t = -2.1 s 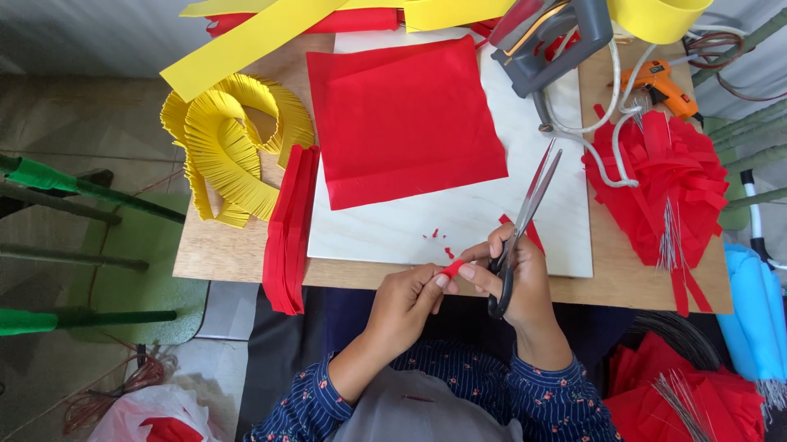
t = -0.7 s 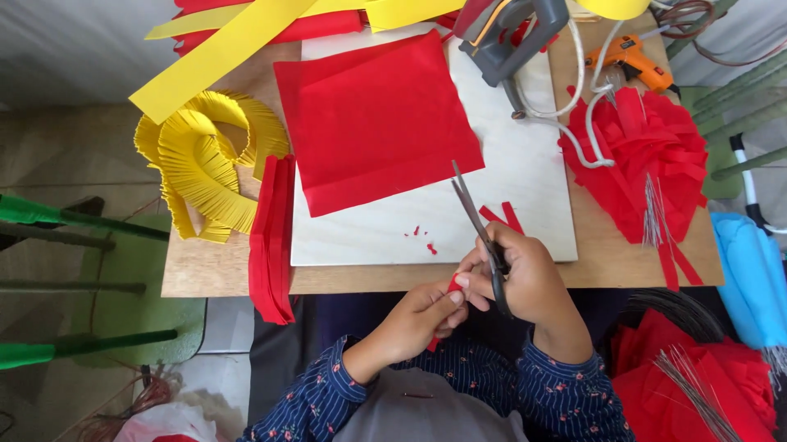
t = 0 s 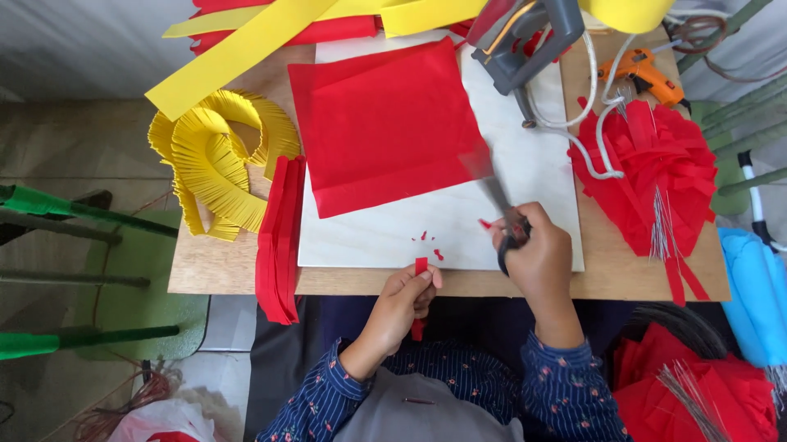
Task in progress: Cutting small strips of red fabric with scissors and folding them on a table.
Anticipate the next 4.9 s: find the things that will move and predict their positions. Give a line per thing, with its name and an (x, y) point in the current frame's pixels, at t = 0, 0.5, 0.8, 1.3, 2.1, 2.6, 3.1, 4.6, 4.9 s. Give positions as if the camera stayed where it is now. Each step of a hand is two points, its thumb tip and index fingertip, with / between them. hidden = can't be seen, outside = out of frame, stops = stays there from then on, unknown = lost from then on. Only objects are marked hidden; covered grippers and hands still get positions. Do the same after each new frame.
black-handled scissors: (504, 215) (512, 226) (544, 228) (606, 254) (520, 246) (512, 287) (518, 278) (504, 249) (509, 244)
bunch of thin red fabric strips: (421, 280) (430, 271) (390, 255) (358, 274) (427, 285) (409, 271) (429, 297) (441, 277) (436, 285)
thin red fabric strip: (486, 225) (454, 256) (451, 249) (445, 243) (460, 267) (452, 286) hidden hidden hidden
left hand: (431, 274)/(443, 285) (465, 269)/(459, 260) (412, 246)/(412, 240) (339, 237)/(339, 258) (456, 298)/(446, 297) (411, 250)/(439, 251) (433, 275)/(461, 297) (445, 283)/(452, 304) (436, 280)/(450, 302)
right hand: (496, 230)/(511, 220) (458, 264)/(491, 246) (485, 246)/(521, 240) (536, 252)/(578, 257) (459, 278)/(496, 269) (453, 353)/(487, 320) (439, 275)/(482, 274) (436, 278)/(473, 266) (437, 272)/(473, 260)

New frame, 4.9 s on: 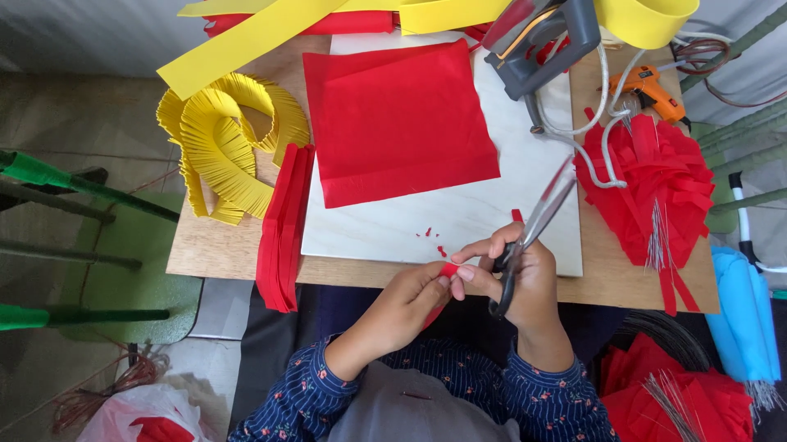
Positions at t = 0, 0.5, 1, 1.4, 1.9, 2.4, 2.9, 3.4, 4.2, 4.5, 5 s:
black-handled scissors: (521, 243) (565, 207) (543, 219) (513, 242) (582, 291) (541, 256) (568, 250) (753, 378) (564, 246) (544, 248) (512, 239)
bunch of thin red fabric strips: (445, 280) (423, 276) (423, 289) (437, 266) (398, 270) (423, 261) (444, 266) (420, 269) (458, 268) (460, 253) (457, 248)
thin red fabric strip: (516, 216) (516, 216) (507, 243) (470, 277) (456, 270) hidden hidden hidden hidden hidden hidden
left hand: (445, 276)/(458, 298) (419, 271)/(433, 292) (437, 268)/(444, 282) (467, 265)/(464, 256) (417, 237)/(413, 252) (453, 262)/(440, 271) (458, 261)/(451, 265) (444, 275)/(455, 261) (461, 249)/(500, 226) (465, 251)/(492, 222) (455, 253)/(467, 273)
right hand: (448, 267)/(485, 257) (529, 229)/(553, 226) (495, 250)/(526, 234) (463, 279)/(493, 265) (496, 302)/(541, 288) (470, 277)/(512, 264) (482, 279)/(522, 268) outside/(763, 422) (469, 245)/(522, 247) (466, 242)/(509, 242) (458, 243)/(502, 250)

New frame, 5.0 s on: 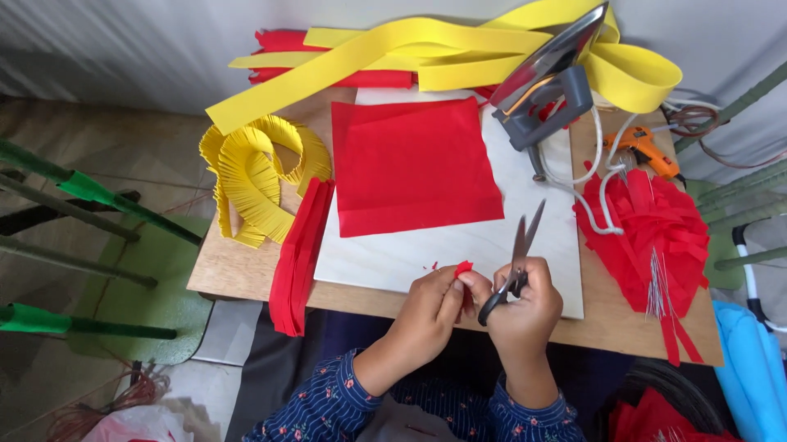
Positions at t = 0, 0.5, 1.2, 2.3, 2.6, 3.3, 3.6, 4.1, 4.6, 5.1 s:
black-handled scissors: (515, 270) (562, 267) (556, 261) (527, 242) (539, 238) (530, 234) (512, 246) (506, 243) (505, 247) (481, 239)
bunch of thin red fabric strips: (464, 276) (468, 276) (466, 273) (469, 258) (465, 250) (459, 258) (447, 269) (451, 259) (436, 275) (445, 256)
left hand: (462, 279)/(472, 300) (461, 272)/(471, 301) (460, 274)/(471, 300) (467, 259)/(481, 280) (455, 256)/(475, 273) (458, 256)/(460, 284) (453, 255)/(464, 286) (450, 258)/(457, 287) (443, 252)/(466, 271) (447, 255)/(461, 275)
right hand: (464, 272)/(505, 281) (484, 272)/(530, 272) (480, 267)/(526, 266) (473, 250)/(497, 239) (477, 243)/(502, 237) (467, 252)/(495, 241) (464, 250)/(490, 243) (460, 248)/(482, 240) (464, 251)/(487, 248) (449, 251)/(466, 243)

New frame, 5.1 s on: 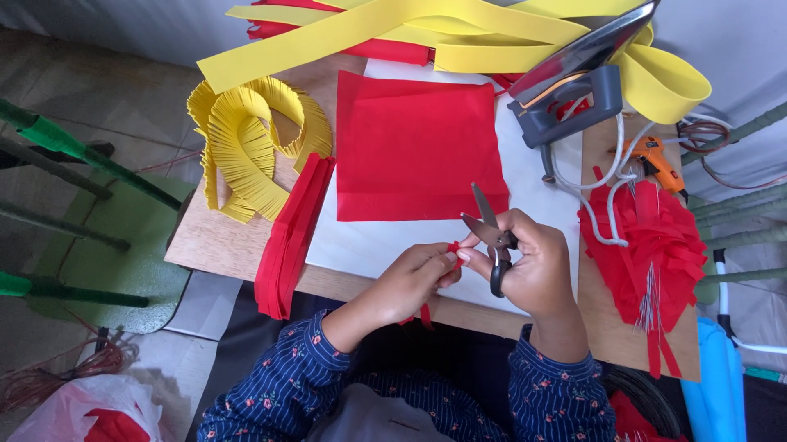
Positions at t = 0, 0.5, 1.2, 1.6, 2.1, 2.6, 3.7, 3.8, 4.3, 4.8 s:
black-handled scissors: (496, 242) (517, 243) (524, 243) (535, 242) (578, 257) (566, 271) (558, 270) (558, 260) (567, 258) (599, 285)
bunch of thin red fabric strips: (453, 254) (456, 256) (466, 256) (474, 253) (478, 248) (481, 249) (478, 257) (480, 261) (487, 280) (476, 253)
left hand: (454, 253)/(465, 275) (454, 257)/(461, 282) (466, 265)/(466, 290) (476, 261)/(478, 283) (470, 246)/(477, 271) (470, 249)/(481, 273) (472, 253)/(475, 282) (479, 254)/(477, 287) (485, 274)/(483, 301) (472, 256)/(477, 269)
right hand: (459, 250)/(480, 245) (469, 251)/(496, 249) (462, 258)/(495, 253) (484, 249)/(510, 248) (502, 252)/(535, 253) (493, 261)/(528, 263) (487, 265)/(517, 263) (485, 268)/(516, 261) (492, 286)/(519, 263) (516, 270)/(553, 265)

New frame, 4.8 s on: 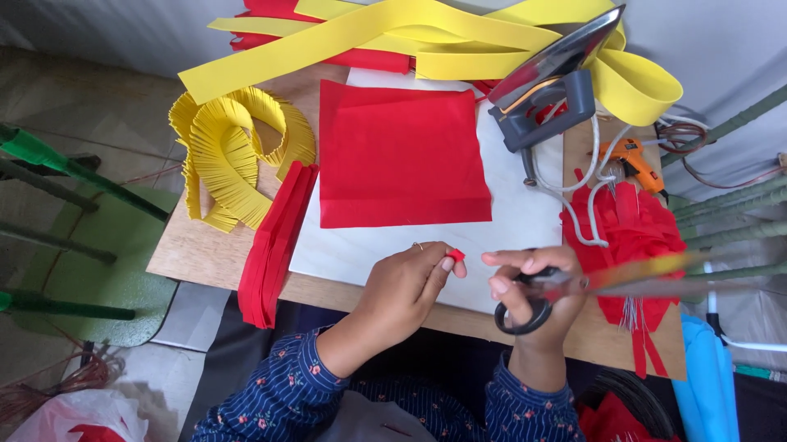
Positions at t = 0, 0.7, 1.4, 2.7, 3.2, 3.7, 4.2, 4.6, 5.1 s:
black-handled scissors: (575, 285) (542, 268) (618, 265) (538, 282) (529, 280) (513, 274) (517, 265) (516, 256) (521, 267)
bunch of thin red fabric strips: (455, 255) (462, 263) (470, 338) (460, 315) (440, 339) (448, 318) (449, 299) (451, 284) (450, 294)
left hand: (450, 259)/(457, 272) (456, 264)/(460, 278) (443, 369)/(435, 394) (464, 311)/(477, 322) (461, 310)/(475, 315) (462, 303)/(472, 293) (463, 301)/(473, 307) (442, 286)/(449, 304) (445, 292)/(449, 312)
right hand: (495, 272)/(531, 266) (469, 269)/(507, 262) (535, 274)/(577, 272) (474, 308)/(506, 299) (474, 313)/(502, 294) (473, 302)/(493, 287) (465, 289)/(487, 277) (460, 285)/(485, 273) (451, 287)/(481, 279)

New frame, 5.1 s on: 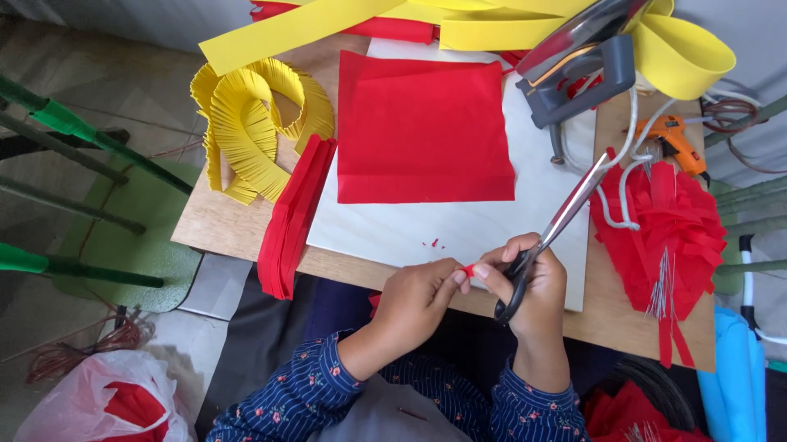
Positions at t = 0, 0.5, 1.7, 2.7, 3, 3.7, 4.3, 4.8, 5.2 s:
black-handled scissors: (541, 246) (462, 301) (480, 302) (483, 312) (483, 314) (480, 321) (478, 325) (513, 310) (493, 296)
bunch of thin red fabric strips: (465, 271) (451, 256) (477, 262) (472, 269) (471, 270) (464, 280) (458, 280) (455, 328) (420, 332)
left hand: (460, 269)/(463, 290) (447, 258)/(451, 283) (470, 262)/(471, 291) (466, 265)/(450, 293) (458, 269)/(448, 294) (453, 271)/(440, 295) (454, 273)/(435, 293) (451, 330)/(444, 353) (408, 339)/(407, 357)
right hand: (466, 265)/(498, 257) (431, 342)/(441, 325) (450, 327)/(460, 328) (458, 338)/(473, 342) (459, 344)/(475, 345) (462, 354)/(478, 357) (460, 357)/(473, 360) (459, 334)/(487, 331) (449, 322)/(483, 322)

